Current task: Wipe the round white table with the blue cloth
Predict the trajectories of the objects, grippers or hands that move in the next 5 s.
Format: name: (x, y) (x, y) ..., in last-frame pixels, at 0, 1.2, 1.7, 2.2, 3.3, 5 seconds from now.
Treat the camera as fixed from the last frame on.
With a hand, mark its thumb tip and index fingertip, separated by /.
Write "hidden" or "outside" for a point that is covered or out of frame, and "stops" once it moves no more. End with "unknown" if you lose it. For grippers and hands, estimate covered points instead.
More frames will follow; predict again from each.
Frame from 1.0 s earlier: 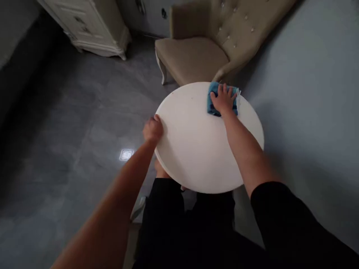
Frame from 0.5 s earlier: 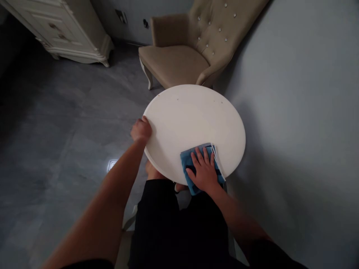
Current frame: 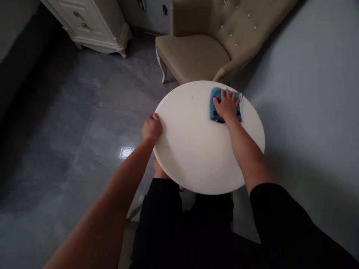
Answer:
folded blue cloth: (225, 105) (221, 123) (223, 113) (206, 176) (202, 169) (204, 132)
right hand: (215, 99)/(221, 90) (209, 116)/(215, 106) (212, 107)/(219, 98) (189, 176)/(191, 157) (186, 167)/(189, 148) (191, 128)/(195, 115)

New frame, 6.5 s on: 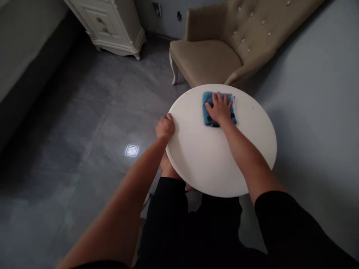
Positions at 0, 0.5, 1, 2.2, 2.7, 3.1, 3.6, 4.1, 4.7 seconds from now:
folded blue cloth: (219, 109) (216, 110) (199, 162) (189, 163) (212, 93) (193, 114) (180, 145) (183, 103) (173, 139)
left hand: (169, 113)/(170, 120) (168, 114)/(170, 120) (169, 114)/(169, 120) (165, 114)/(172, 119) (166, 114)/(172, 119) (160, 114)/(170, 119) (168, 164)/(172, 160) (167, 155)/(169, 154) (168, 160)/(166, 161)
right hand: (207, 103)/(212, 93) (203, 105)/(210, 94) (183, 164)/(184, 147) (175, 161)/(174, 144) (201, 87)/(206, 80) (180, 110)/(185, 99) (165, 144)/(166, 130) (166, 100)/(170, 100) (156, 144)/(157, 141)

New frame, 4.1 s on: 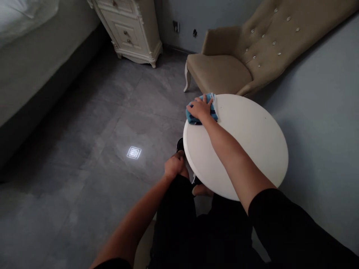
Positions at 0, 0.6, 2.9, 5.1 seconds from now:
folded blue cloth: (202, 109) (192, 141) (191, 136) (222, 181)
left hand: (182, 157)/(183, 156) (183, 162)/(180, 162) (180, 159)/(179, 162) (191, 176)/(190, 178)
right hand: (188, 105)/(189, 105) (178, 145)/(177, 142) (173, 141)/(175, 137) (207, 181)/(211, 165)

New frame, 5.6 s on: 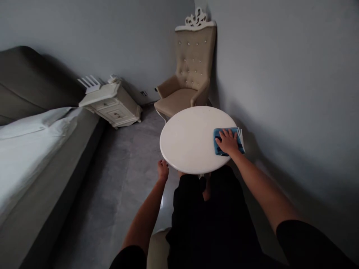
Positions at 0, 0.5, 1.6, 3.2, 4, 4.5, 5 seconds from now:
folded blue cloth: (228, 141) (230, 132) (226, 143) (224, 144) (221, 144) stops
right hand: (217, 138)/(220, 132) (219, 127)/(223, 123) (214, 140)/(217, 133) (213, 142)/(216, 135) stops

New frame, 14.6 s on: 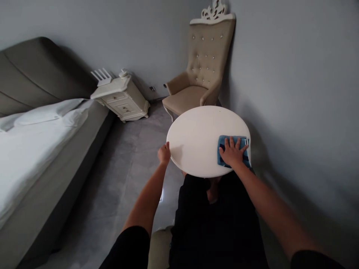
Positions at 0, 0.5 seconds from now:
folded blue cloth: (233, 152) (241, 146)
left hand: (167, 143)/(170, 149) (168, 135)/(168, 139)
right hand: (221, 147)/(225, 139) (229, 140)/(234, 134)

